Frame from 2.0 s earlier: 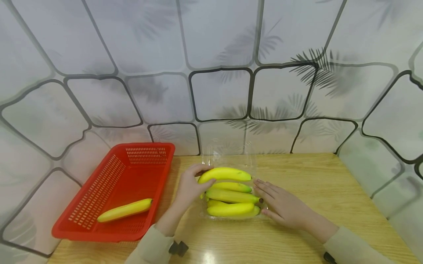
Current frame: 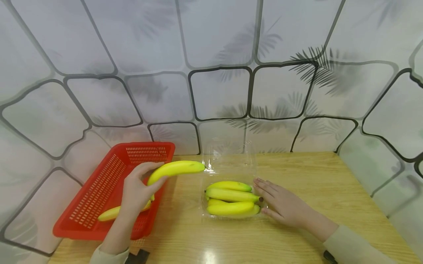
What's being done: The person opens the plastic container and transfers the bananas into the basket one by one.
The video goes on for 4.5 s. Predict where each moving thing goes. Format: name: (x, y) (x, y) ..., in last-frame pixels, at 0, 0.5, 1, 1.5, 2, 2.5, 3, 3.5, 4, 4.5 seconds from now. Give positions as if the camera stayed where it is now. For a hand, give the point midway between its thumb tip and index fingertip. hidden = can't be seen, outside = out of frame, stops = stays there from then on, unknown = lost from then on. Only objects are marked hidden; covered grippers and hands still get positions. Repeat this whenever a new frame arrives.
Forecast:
yellow banana: (176, 168) (162, 169) (148, 176) (141, 180) (134, 183) (134, 184) (137, 187) (132, 180) (132, 174) (132, 174)
left hand: (165, 170) (152, 172) (139, 180) (131, 184) (123, 187) (124, 190) (126, 190) (127, 187) (138, 182) (152, 178)

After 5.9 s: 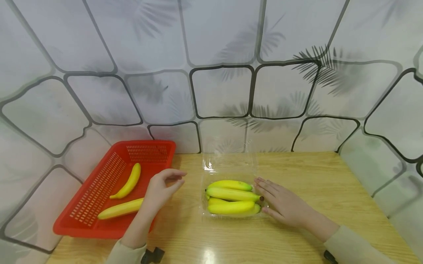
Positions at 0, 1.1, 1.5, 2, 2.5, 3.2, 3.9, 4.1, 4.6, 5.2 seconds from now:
left hand: (184, 177) (200, 182) (204, 183) (207, 182) (212, 182) (218, 187) (215, 190) stops

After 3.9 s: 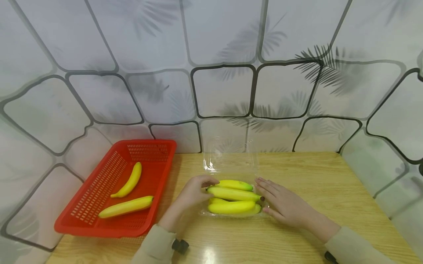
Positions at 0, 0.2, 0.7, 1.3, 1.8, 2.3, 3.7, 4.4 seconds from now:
yellow banana with dark tips: (234, 194) (234, 194) (234, 194) (233, 194) (234, 194) (233, 194) (229, 194) (225, 190)
left hand: (215, 190) (215, 190) (215, 190) (215, 190) (215, 189) (216, 188) (216, 183) (210, 177)

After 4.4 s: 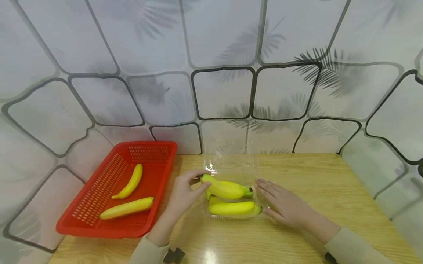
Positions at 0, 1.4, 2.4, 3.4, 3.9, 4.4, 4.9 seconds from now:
yellow banana with dark tips: (225, 191) (188, 179) (150, 180) (125, 196) (124, 199) (126, 197) (129, 198)
left hand: (211, 178) (170, 171) (128, 172) (104, 188) (105, 193) (110, 194) (114, 187)

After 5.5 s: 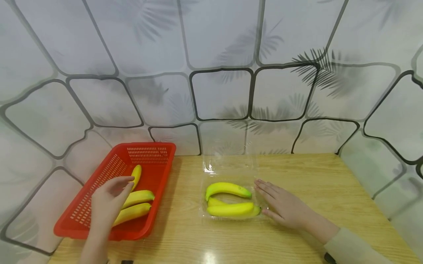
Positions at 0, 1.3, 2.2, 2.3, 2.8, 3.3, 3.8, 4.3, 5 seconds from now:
left hand: (134, 180) (174, 180) (196, 186) (198, 187) (208, 191) (217, 195) (224, 200) (226, 203) (228, 207)

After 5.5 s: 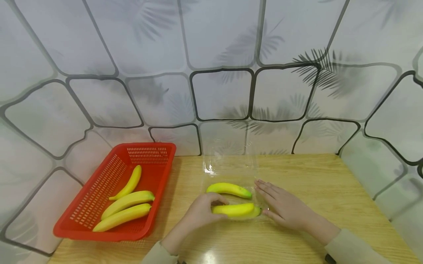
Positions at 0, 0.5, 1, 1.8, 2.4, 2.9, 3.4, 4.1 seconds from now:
yellow banana: (232, 210) (231, 207) (231, 207) (230, 205) (228, 202) (224, 198) (220, 193) (209, 189)
left hand: (228, 211) (228, 208) (227, 206) (228, 204) (226, 202) (223, 198) (217, 193) (205, 189)

